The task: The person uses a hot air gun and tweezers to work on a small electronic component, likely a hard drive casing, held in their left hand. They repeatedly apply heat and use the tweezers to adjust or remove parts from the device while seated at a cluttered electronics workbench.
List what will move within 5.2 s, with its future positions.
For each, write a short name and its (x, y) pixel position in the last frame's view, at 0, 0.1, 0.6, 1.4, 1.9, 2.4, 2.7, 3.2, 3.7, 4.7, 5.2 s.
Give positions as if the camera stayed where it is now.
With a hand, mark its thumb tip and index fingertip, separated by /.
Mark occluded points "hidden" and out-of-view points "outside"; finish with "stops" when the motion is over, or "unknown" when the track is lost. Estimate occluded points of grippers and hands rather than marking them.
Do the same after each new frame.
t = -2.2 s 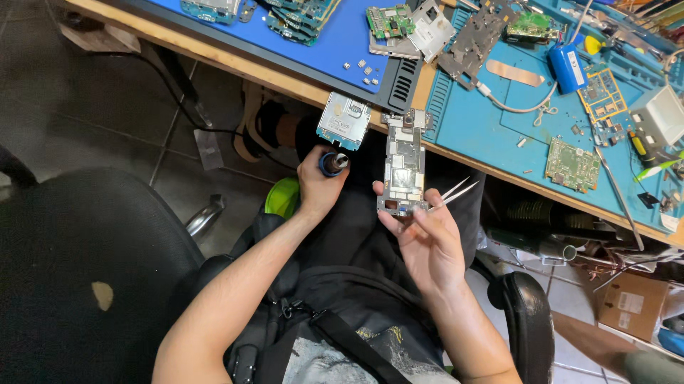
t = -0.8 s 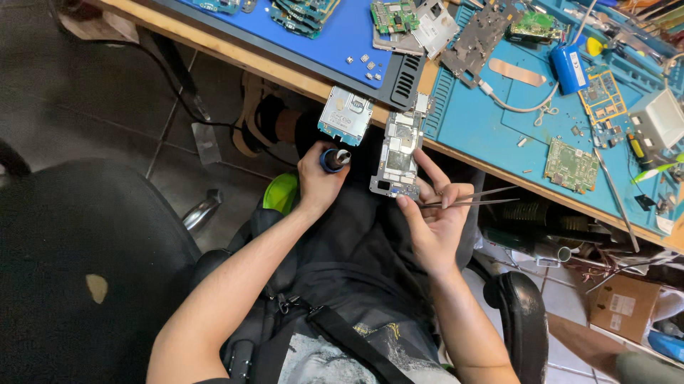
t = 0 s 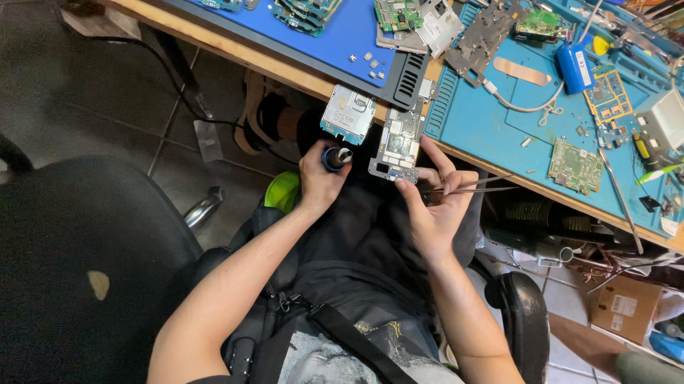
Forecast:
hot air gun handpiece: (336, 158) (336, 158) (336, 158) (337, 159) (338, 158) (337, 159) (340, 160) (337, 162) (337, 162) (357, 178) (357, 175)
metal tweezers: (470, 187) (468, 185) (460, 181) (435, 161) (420, 139) (471, 139) (548, 122) (508, 85) (584, 98) (500, 178) (518, 163)
tiny blue rubber cap: (392, 174) (391, 172) (389, 166) (388, 167) hidden hidden hidden hidden hidden (464, 111) (464, 111)
left hand: (348, 161)/(338, 148) (348, 161)/(339, 148) (348, 160)/(339, 150) (348, 159)/(339, 151) (346, 160)/(338, 150) (348, 161)/(339, 151) (349, 164)/(340, 153) (350, 161)/(340, 153) (351, 163)/(339, 154) (374, 180)/(357, 168) (368, 182)/(356, 162)
right hand: (400, 180)/(443, 185) (399, 177)/(445, 184) (400, 170)/(445, 180) (390, 167)/(422, 172) (396, 165)/(418, 162) (422, 148)/(452, 154) (480, 126)/(519, 140) (468, 108)/(500, 112) (510, 111)/(551, 123) (499, 187)/(502, 179) (518, 173)/(517, 171)

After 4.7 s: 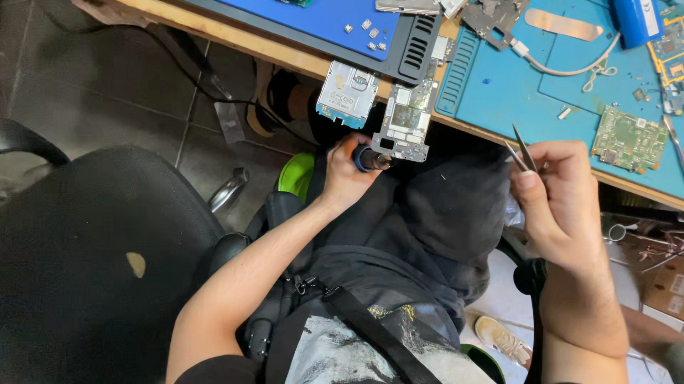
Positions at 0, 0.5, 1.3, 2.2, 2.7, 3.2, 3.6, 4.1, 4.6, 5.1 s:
metal tweezers: (526, 160) (550, 140) (558, 113) (553, 113) (551, 114) (551, 114) (550, 114) (550, 114) (537, 127) (536, 124)
right hand: (524, 170)/(529, 161) (549, 153)/(549, 150) (564, 128)/(551, 120) (560, 130)/(550, 121) (556, 130)/(548, 121) (558, 129)/(547, 121) (558, 130)/(547, 122) (558, 131)/(547, 123) (548, 137)/(538, 137) (548, 137)/(538, 136)

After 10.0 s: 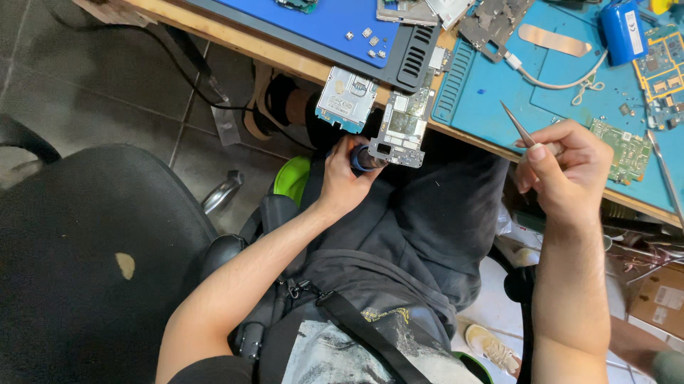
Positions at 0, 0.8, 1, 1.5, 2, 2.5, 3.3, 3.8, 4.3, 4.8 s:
metal tweezers: (526, 137) (526, 136) (526, 136) (526, 135) (526, 136) (525, 135) (523, 133) (523, 133) (514, 134) (479, 159)
right hand: (535, 145)/(526, 147) (535, 145)/(525, 146) (535, 146)/(526, 146) (535, 145)/(524, 145) (535, 145)/(526, 145) (534, 144)/(522, 141) (532, 144)/(523, 141) (532, 144)/(525, 141) (523, 145)/(523, 137) (492, 163)/(491, 156)

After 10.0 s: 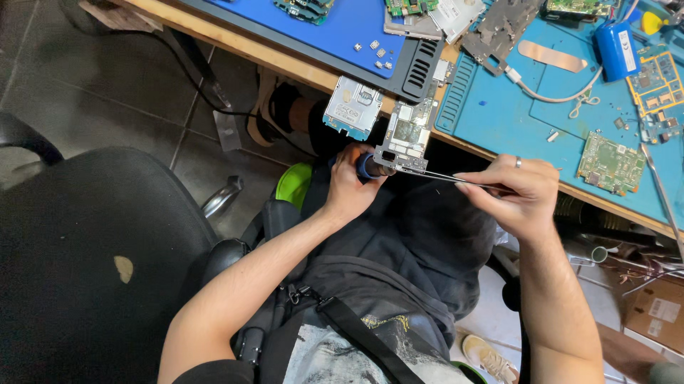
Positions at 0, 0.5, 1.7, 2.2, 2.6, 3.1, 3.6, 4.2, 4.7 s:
metal tweezers: (454, 179) (454, 179) (456, 179) (456, 179) (454, 179) (451, 180) (457, 179) (475, 102) (450, 67)
small silver charging port: hidden hidden (404, 164) (404, 164) (404, 164) (403, 165) (405, 163) (419, 71) (401, 43)
right hand: (459, 183)/(464, 177) (460, 181)/(465, 177) (460, 181)/(466, 176) (460, 182)/(465, 176) (458, 181)/(463, 175) (454, 182)/(458, 178) (458, 184)/(465, 178) (478, 100)/(483, 105) (452, 74)/(458, 65)

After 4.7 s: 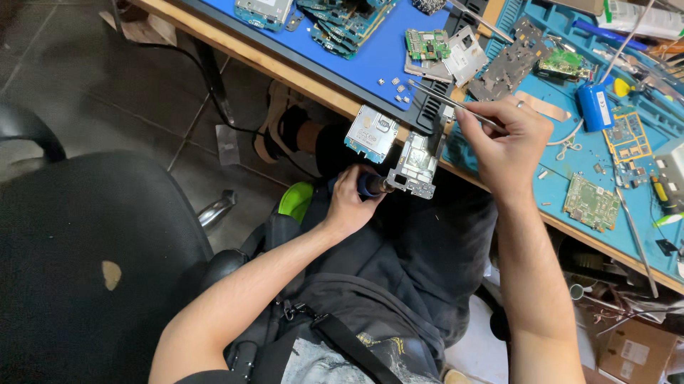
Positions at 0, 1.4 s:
metal tweezers: (457, 107) (470, 204)
right hand: (459, 113)/(464, 106) (477, 204)/(484, 199)

